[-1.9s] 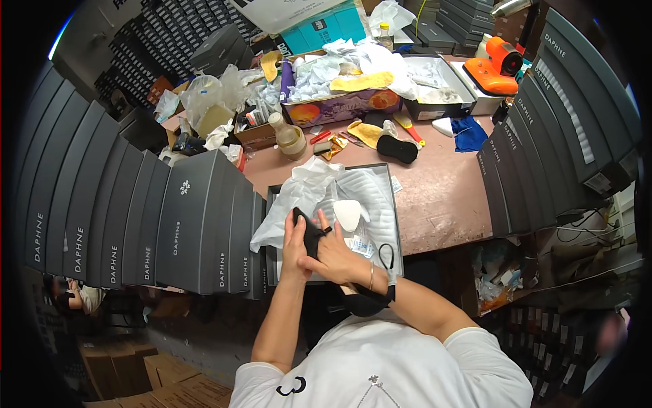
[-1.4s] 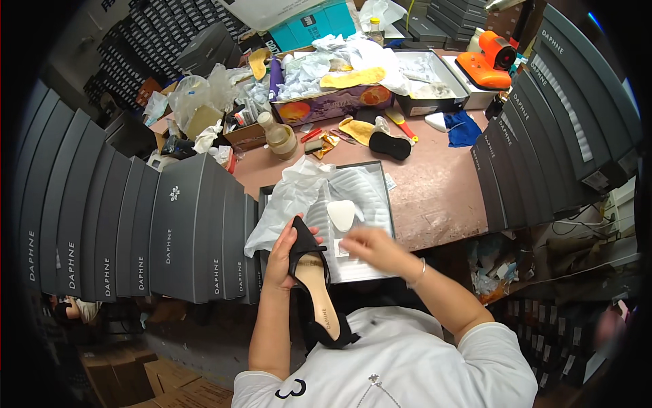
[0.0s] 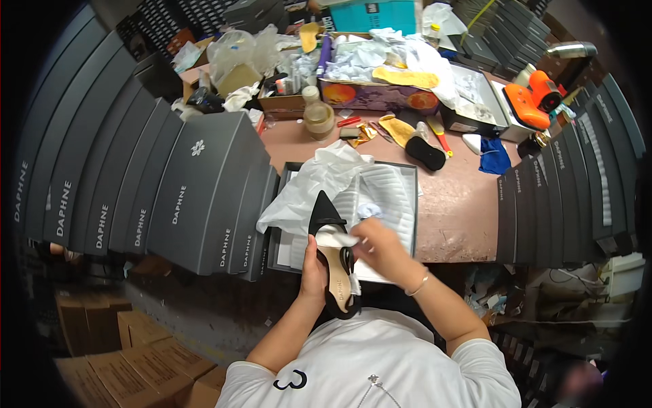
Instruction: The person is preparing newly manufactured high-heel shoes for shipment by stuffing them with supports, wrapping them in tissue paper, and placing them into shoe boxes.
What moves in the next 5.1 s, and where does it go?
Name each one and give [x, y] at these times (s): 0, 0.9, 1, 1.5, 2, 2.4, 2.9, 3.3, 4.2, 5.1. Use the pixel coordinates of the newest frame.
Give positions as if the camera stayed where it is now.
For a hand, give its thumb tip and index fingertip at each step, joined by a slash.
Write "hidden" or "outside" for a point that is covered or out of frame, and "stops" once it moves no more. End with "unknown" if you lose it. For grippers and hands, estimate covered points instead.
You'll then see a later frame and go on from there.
black pointed high-heel shoe: [335, 253] [341, 261] [345, 262] [320, 241] [307, 249] [305, 248] [313, 250] [314, 252] [324, 247] [349, 239]
small crumpled paper wad: [369, 211] [338, 236] [346, 243] hidden hidden hidden hidden hidden [317, 227] [361, 219]
left hand: [310, 236]/[338, 233] [323, 242]/[341, 238] [324, 245]/[353, 251] [290, 231]/[346, 231] [306, 223]/[319, 220] [315, 231]/[326, 229] [319, 223]/[335, 216] [310, 225]/[330, 226] [330, 230]/[346, 230] [325, 269]/[327, 260]
right hand: [356, 249]/[351, 232] [340, 247]/[341, 226] [343, 243]/[357, 205] [359, 263]/[362, 217] [348, 302]/[342, 278] [337, 314]/[329, 295] [326, 313]/[335, 276] [331, 284]/[327, 270] [342, 301]/[337, 246] [342, 273]/[337, 230]

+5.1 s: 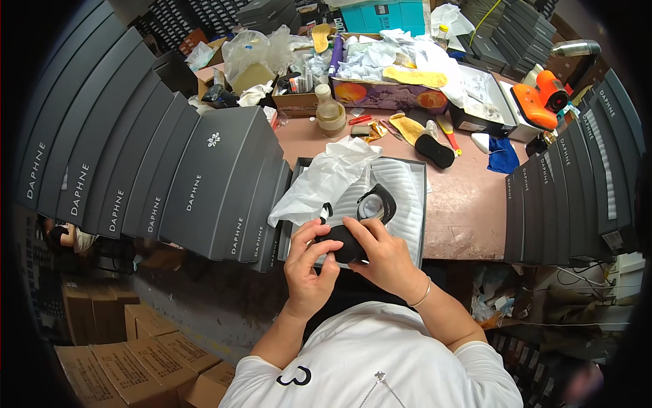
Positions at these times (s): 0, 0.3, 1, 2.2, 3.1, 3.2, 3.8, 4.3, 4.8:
black pointed high-heel shoe: [359, 228] [356, 230] [359, 225] [374, 216] [381, 242] [376, 242] [384, 245] stops
left hand: [334, 257]/[336, 248] [336, 260]/[339, 244] [346, 299]/[350, 284] [365, 277]/[360, 254] [321, 231]/[320, 223] [317, 231]/[317, 224] [344, 256]/[339, 246] [323, 256]/[327, 246] [344, 263]/[340, 256]
right hand: [351, 263]/[347, 219] [351, 262]/[349, 219] [359, 254]/[362, 209] [369, 243]/[382, 197] [443, 217]/[415, 229] [442, 216]/[413, 229] [429, 237]/[401, 244] [439, 230]/[400, 237] [439, 241]/[400, 240]

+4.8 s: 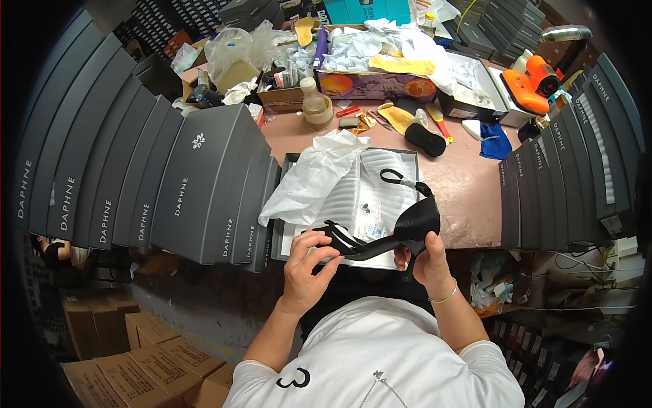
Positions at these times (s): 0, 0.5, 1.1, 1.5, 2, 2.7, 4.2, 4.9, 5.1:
black pointed high-heel shoe: [379, 243] [377, 245] [344, 240] [333, 240] [308, 227] [306, 203] stops
black pointed high-heel shoe: hidden hidden hidden hidden hidden hidden [352, 188] [312, 195] [311, 201]
white tissue shoe wrapper: hidden hidden hidden hidden hidden [373, 185] [364, 196] [328, 202] [330, 212]
ribbed white foam sheet: [387, 196] [387, 196] [387, 196] [387, 196] [383, 202] [417, 179] [453, 196] stops
left hand: [339, 259]/[334, 252] [336, 276]/[331, 274] [294, 247]/[322, 230] [311, 233]/[345, 224] [285, 211]/[317, 206] [449, 251]/[453, 240] [371, 195]/[372, 185] [305, 189]/[318, 183] [305, 198]/[317, 188]
right hand: [436, 232]/[395, 233] [432, 235]/[396, 231] [349, 302]/[335, 261] [398, 212]/[401, 185] [398, 198]/[399, 193] [393, 182]/[389, 167] [381, 169]/[381, 159] [391, 259]/[378, 249] [372, 248]/[370, 218]

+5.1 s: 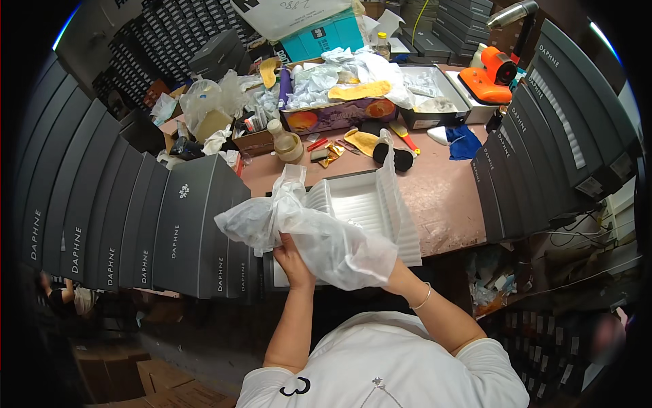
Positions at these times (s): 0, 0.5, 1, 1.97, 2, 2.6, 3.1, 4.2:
black pointed high-heel shoe: [290, 233] [344, 227] [393, 202] [328, 267] [329, 268] [309, 253] [325, 264] [313, 262]
white toe support insert: hidden hidden hidden hidden hidden [306, 242] [321, 253] [356, 218]
small crumpled paper wad: hidden hidden hidden [326, 254] [326, 255] [354, 213] [364, 227] [364, 227]
white tissue shoe wrapper: [308, 240] [350, 231] [305, 209] [351, 209] stops
left hand: [283, 231]/[294, 220] [283, 200]/[297, 193] [220, 183]/[218, 173] [299, 257]/[332, 246] [297, 260]/[330, 249] [277, 244]/[314, 243] [295, 250]/[324, 246] [287, 234]/[288, 219]
right hand: [351, 267]/[345, 239] [378, 257]/[370, 223] [404, 213]/[404, 204] [327, 275]/[323, 236] [326, 278]/[324, 236] [358, 233]/[359, 212] [346, 260]/[335, 255] [287, 274]/[295, 236]

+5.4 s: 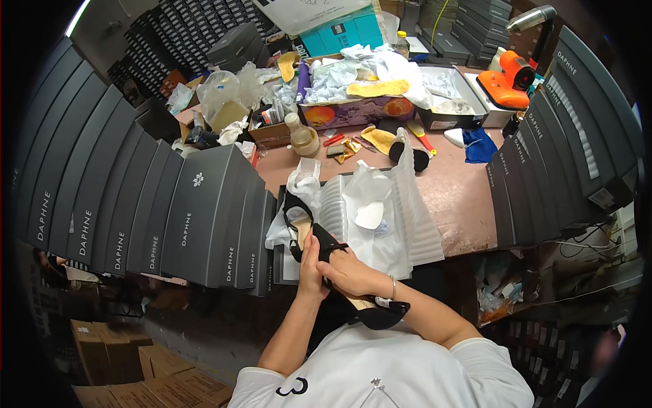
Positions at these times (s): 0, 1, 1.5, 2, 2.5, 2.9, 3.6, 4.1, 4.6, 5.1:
black pointed high-heel shoe: [341, 270] [338, 274] [344, 258] [347, 271] [361, 286] [355, 279] [339, 272] [349, 274] [338, 261] [336, 260]
white toe support insert: [369, 215] [369, 215] [369, 215] [338, 271] [355, 273] [348, 261] [334, 252] [340, 252] [330, 241] [329, 241]
small crumpled paper wad: [382, 227] [382, 227] [382, 227] [382, 227] [382, 227] [382, 227] hidden hidden [364, 227] [360, 225]
left hand: [313, 237]/[320, 225] [315, 229]/[316, 216] [309, 224]/[340, 225] [311, 224]/[337, 221] [359, 286]/[359, 270] [338, 265]/[354, 265] [332, 263]/[336, 260] [342, 264]/[343, 259] [317, 252]/[338, 252] [316, 251]/[338, 249]
right hand: [317, 266]/[331, 272] [335, 269]/[334, 260] [381, 223]/[381, 222] [366, 278]/[356, 272] [380, 223]/[374, 216] [358, 263]/[351, 252] [350, 253]/[349, 244] [348, 251]/[341, 234] [376, 234]/[373, 220] [361, 240]/[360, 220]

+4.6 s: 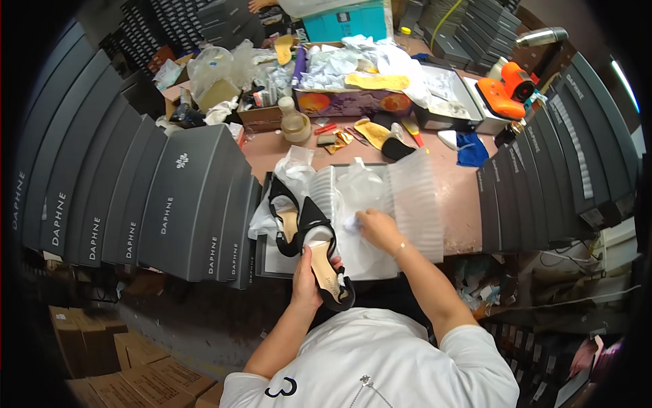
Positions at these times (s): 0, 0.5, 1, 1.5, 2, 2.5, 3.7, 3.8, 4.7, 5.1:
black pointed high-heel shoe: [286, 216] [286, 216] [286, 216] [286, 216] [286, 216] [294, 216] [285, 195] stops
black pointed high-heel shoe: [324, 255] [322, 254] [335, 259] [324, 237] [348, 229] [372, 198] [336, 237] [337, 245] [332, 245] [362, 230]
small crumpled paper wad: [351, 221] [352, 220] [333, 241] hidden hidden hidden hidden hidden hidden hidden
ribbed white foam sheet: [417, 207] [417, 207] [417, 207] [417, 207] [417, 207] [417, 207] [417, 207] [417, 207] [417, 207] [399, 216]
left hand: [303, 245]/[324, 246] [302, 243]/[325, 242] [319, 245]/[335, 248] [307, 231]/[327, 221] [328, 215]/[358, 217] [288, 237]/[297, 224] [329, 215]/[331, 190] [325, 206]/[329, 194] [337, 245]/[308, 204] [365, 211]/[346, 189]
right hand: [363, 229]/[360, 215] [350, 236]/[350, 214] [334, 248]/[339, 211] [332, 247]/[361, 179] [359, 255]/[340, 241] [358, 227]/[358, 216] [325, 247]/[325, 244] [325, 250]/[325, 249] [339, 259]/[343, 247] [390, 224]/[396, 203]

